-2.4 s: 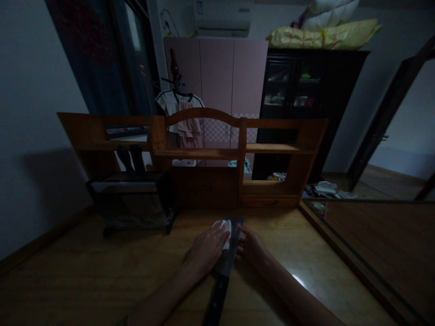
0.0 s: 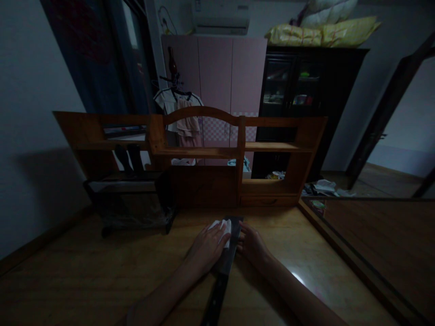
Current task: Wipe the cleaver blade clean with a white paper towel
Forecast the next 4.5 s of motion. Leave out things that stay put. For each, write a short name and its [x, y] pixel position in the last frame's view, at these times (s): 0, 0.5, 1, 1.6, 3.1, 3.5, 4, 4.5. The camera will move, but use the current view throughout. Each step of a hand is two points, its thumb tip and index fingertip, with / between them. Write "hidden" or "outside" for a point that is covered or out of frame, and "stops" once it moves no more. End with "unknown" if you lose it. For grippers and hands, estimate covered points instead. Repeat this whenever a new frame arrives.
white paper towel: [223, 230] [237, 239] [230, 231] [232, 231] [226, 229] [235, 236] [238, 242] [233, 236]
left hand: [229, 238]/[231, 226] [238, 250]/[245, 234] [233, 242]/[238, 228] [232, 240]/[236, 225] [230, 238]/[233, 223] [238, 251]/[243, 233] [240, 257]/[247, 238] [235, 243]/[242, 232]

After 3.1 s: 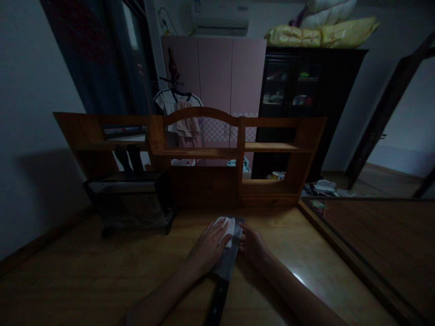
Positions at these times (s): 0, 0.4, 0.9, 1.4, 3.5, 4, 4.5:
white paper towel: [226, 229] [235, 236] [237, 242] [233, 236] [227, 231] [232, 232] [225, 228]
left hand: [230, 238]/[232, 224] [238, 251]/[243, 234] [239, 257]/[247, 239] [235, 243]/[242, 233] [229, 237]/[233, 227] [236, 245]/[241, 230] [229, 238]/[231, 223]

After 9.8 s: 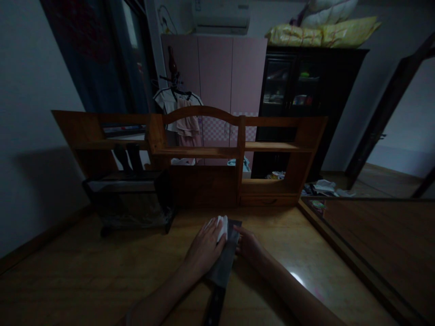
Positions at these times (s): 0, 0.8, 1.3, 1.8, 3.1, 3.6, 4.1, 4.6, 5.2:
white paper towel: [222, 227] [232, 229] [221, 226] [233, 230] [220, 226] [222, 227] [225, 227] stops
left hand: [226, 236]/[226, 220] [234, 242]/[238, 225] [224, 232]/[226, 217] [235, 245]/[240, 228] [223, 233]/[223, 218] [224, 234]/[226, 218] [227, 237]/[230, 221] unknown

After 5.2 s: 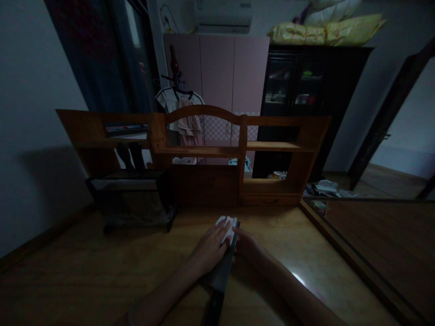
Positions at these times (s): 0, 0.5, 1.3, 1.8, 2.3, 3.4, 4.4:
white paper towel: [228, 228] [228, 228] [223, 226] [234, 229] [231, 228] [236, 240] [238, 241]
left hand: [230, 237]/[233, 222] [230, 237]/[234, 221] [226, 233]/[228, 218] [236, 243]/[241, 224] [235, 238]/[237, 220] [238, 253]/[247, 236] [238, 252]/[248, 243]
right hand: [234, 228]/[227, 236] [233, 228]/[226, 234] [233, 229]/[226, 236] [234, 227]/[225, 229] [232, 230]/[224, 233] [240, 224]/[234, 228] [240, 224]/[234, 230]

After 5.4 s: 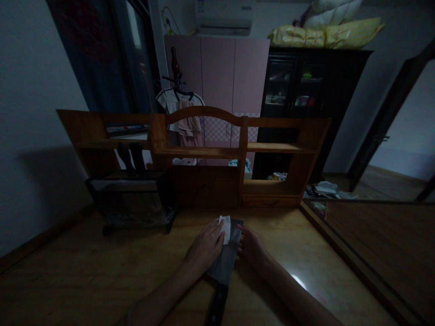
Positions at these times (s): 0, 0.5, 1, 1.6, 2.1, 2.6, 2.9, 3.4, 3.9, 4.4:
white paper towel: [224, 228] [233, 233] [222, 228] [232, 232] [229, 231] [228, 230] [228, 231] [227, 230] [223, 228] [227, 231]
left hand: [225, 233]/[227, 221] [232, 243]/[239, 229] [224, 235]/[225, 222] [231, 241]/[236, 225] [229, 239]/[233, 224] [227, 236]/[230, 222] [229, 238]/[232, 224] [228, 238]/[230, 224] [224, 233]/[225, 220] [229, 238]/[231, 224]

